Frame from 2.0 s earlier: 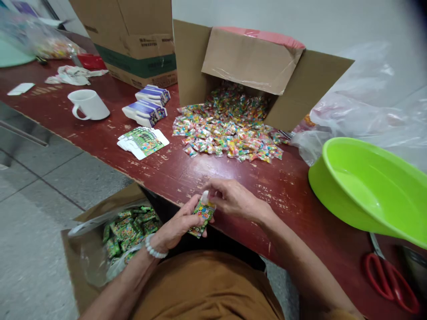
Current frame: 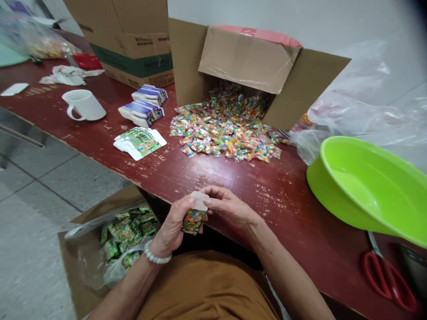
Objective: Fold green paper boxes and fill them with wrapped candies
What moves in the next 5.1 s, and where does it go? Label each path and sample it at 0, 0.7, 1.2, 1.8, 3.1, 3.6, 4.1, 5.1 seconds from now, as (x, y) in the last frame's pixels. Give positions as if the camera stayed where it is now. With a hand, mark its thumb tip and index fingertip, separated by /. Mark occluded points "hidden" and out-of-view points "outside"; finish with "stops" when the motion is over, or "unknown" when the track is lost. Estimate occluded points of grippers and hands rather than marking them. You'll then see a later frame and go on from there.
green paper box: (194, 220) (191, 220) (191, 220) (171, 227) hidden hidden hidden hidden
green paper box: hidden hidden hidden hidden hidden hidden (172, 173) (187, 210)
stack of flat green box blanks: (139, 141) (139, 141) (139, 141) (139, 141) (164, 161) (164, 165) (160, 162) (164, 165)
left hand: (197, 196)/(207, 203) (191, 190)/(206, 191) (193, 193)/(204, 190) (170, 209)/(177, 203) (172, 170)/(167, 160) (177, 177)/(168, 173) (171, 165)/(168, 170) (188, 218)/(209, 216)
right hand: (201, 203)/(199, 199) (197, 204)/(196, 207) (193, 207)/(196, 208) (175, 238)/(171, 201) (193, 201)/(186, 198) (197, 195)/(191, 192) (199, 188)/(197, 184) (193, 193)/(192, 172)

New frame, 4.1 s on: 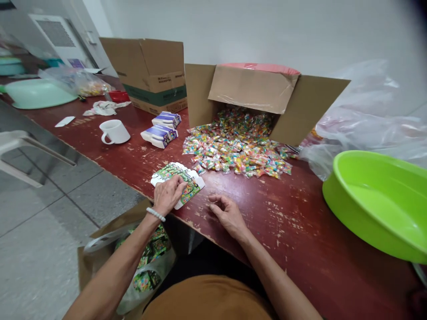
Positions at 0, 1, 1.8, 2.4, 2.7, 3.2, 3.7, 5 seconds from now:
green paper box: (185, 189) (201, 228) (206, 221) (209, 231) (209, 242) (206, 238) (210, 227) (222, 217)
left hand: (185, 182)/(182, 187) (202, 235)/(221, 234) (210, 223)/(222, 227) (212, 226)/(214, 247) (217, 228)/(222, 253) (218, 224)/(223, 237) (225, 241)/(222, 238) (220, 218)/(212, 198)
right hand: (211, 205)/(209, 201) (206, 211)/(205, 190) (212, 211)/(215, 188) (218, 222)/(215, 219) (219, 228)/(219, 225) (221, 227)/(223, 227) (218, 223)/(223, 220) (225, 210)/(227, 199)

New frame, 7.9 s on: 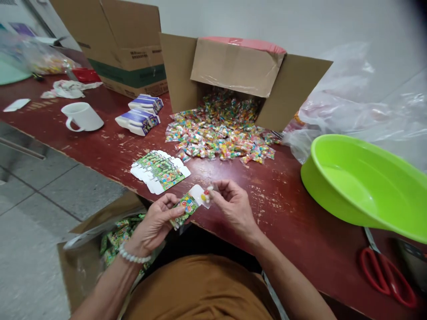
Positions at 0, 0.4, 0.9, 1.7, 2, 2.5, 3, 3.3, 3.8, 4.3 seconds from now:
green paper box: (185, 209) (196, 218) (200, 218) (202, 216) (202, 216) (199, 219) (197, 221) (197, 220) (194, 222) (195, 224)
left hand: (189, 210)/(179, 203) (200, 217)/(200, 208) (210, 222)/(213, 207) (213, 222)/(217, 201) (212, 213)/(216, 200) (205, 195)/(210, 200) (194, 192)/(212, 192) (195, 193)/(211, 192) (198, 196)/(209, 193) (198, 196)/(210, 198)
right hand: (211, 190)/(213, 187) (208, 194)/(206, 194) (212, 193)/(210, 195) (212, 204)/(210, 199) (211, 204)/(208, 207) (205, 203)/(207, 203) (201, 206)/(204, 207) (201, 202)/(206, 206) (199, 206)/(201, 210) (201, 209)/(196, 213)

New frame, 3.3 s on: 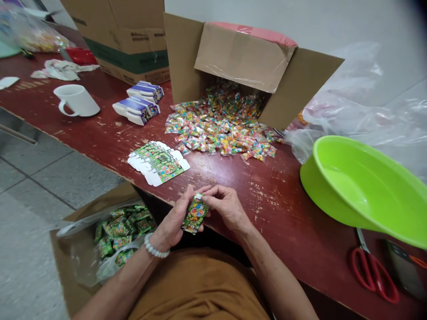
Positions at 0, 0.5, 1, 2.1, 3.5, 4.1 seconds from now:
green paper box: hidden hidden hidden (166, 170) (181, 208) (185, 202)
left hand: (195, 187)/(210, 188) (197, 191)/(208, 189) (198, 191)/(209, 193) (132, 194)/(122, 180) (181, 218)/(197, 218) (201, 204)/(199, 207)
right hand: (201, 197)/(205, 201) (199, 201)/(200, 205) (200, 204)/(195, 207) (186, 207)/(184, 194) (190, 187)/(188, 181) (192, 192)/(191, 192)

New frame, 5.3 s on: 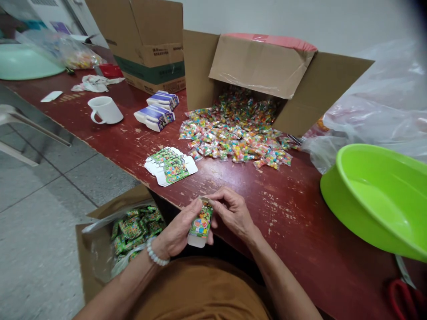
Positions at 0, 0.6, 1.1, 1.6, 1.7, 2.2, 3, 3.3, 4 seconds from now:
green paper box: (201, 221) (202, 217) (202, 216) (205, 213) (206, 210) (189, 204) (208, 219) (209, 215) (207, 218)
wrapped colorful candy: hidden hidden hidden hidden hidden (246, 163) (220, 201) (215, 202) hidden
left hand: (204, 199)/(213, 201) (202, 192)/(216, 215) (205, 192)/(219, 200) (208, 197)/(211, 192) (209, 200)/(208, 192) (194, 195)/(187, 188) (216, 223)/(219, 205) (217, 218)/(218, 204) (211, 194)/(220, 202)

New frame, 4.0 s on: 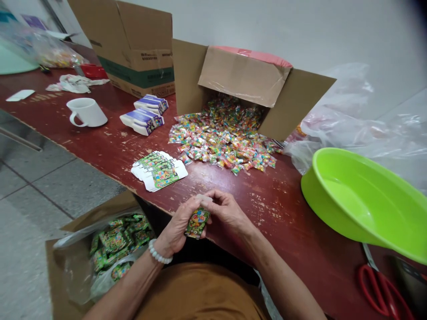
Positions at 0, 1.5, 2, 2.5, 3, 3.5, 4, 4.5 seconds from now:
green paper box: hidden (169, 175) (169, 175) (172, 179) (189, 221) (189, 212) (197, 210) (197, 222)
right hand: (201, 202)/(201, 202) (187, 220)/(189, 200) (189, 216)/(186, 209) (195, 197)/(201, 184) (193, 212)/(195, 188) (194, 212)/(194, 195) (202, 204)/(210, 188) (206, 202)/(207, 195)

